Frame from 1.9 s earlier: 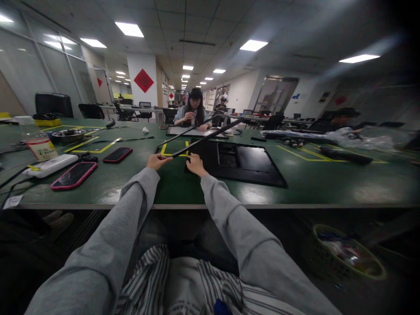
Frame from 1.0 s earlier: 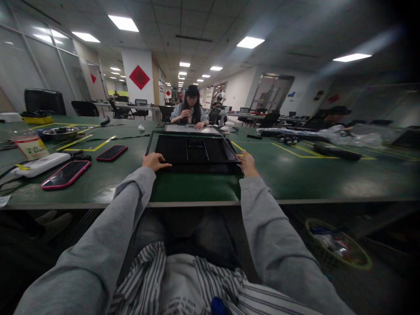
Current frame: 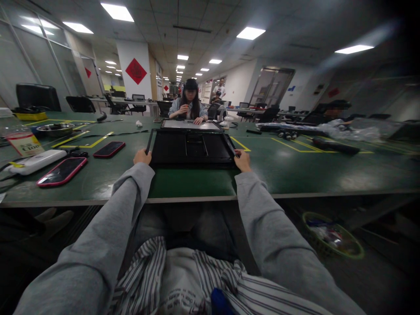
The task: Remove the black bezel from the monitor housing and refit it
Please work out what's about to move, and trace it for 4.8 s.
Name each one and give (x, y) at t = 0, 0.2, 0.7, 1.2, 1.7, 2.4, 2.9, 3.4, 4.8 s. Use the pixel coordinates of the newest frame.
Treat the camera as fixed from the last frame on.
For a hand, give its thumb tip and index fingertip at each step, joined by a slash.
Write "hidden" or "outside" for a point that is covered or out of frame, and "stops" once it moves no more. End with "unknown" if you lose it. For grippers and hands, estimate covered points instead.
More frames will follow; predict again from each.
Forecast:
right hand: (236, 158)/(234, 151) (236, 158)/(234, 152) (240, 156)/(240, 150) (242, 157)/(242, 152) (241, 158)/(240, 152) (242, 159)/(242, 154) (241, 161)/(243, 156) (235, 158)/(236, 154) (235, 157)/(233, 154)

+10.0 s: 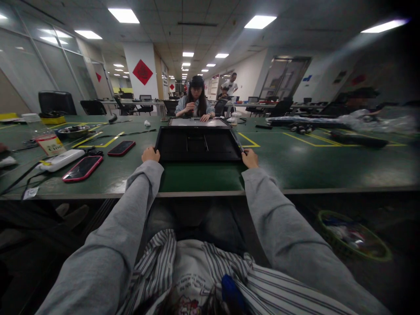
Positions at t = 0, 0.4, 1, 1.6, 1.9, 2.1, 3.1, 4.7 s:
left hand: (157, 151)/(154, 149) (157, 151)/(154, 149) (156, 150)/(154, 148) (157, 151)/(155, 149) (153, 147)/(150, 146) (133, 149)/(125, 146) (98, 168)/(74, 164) (135, 149)/(130, 148)

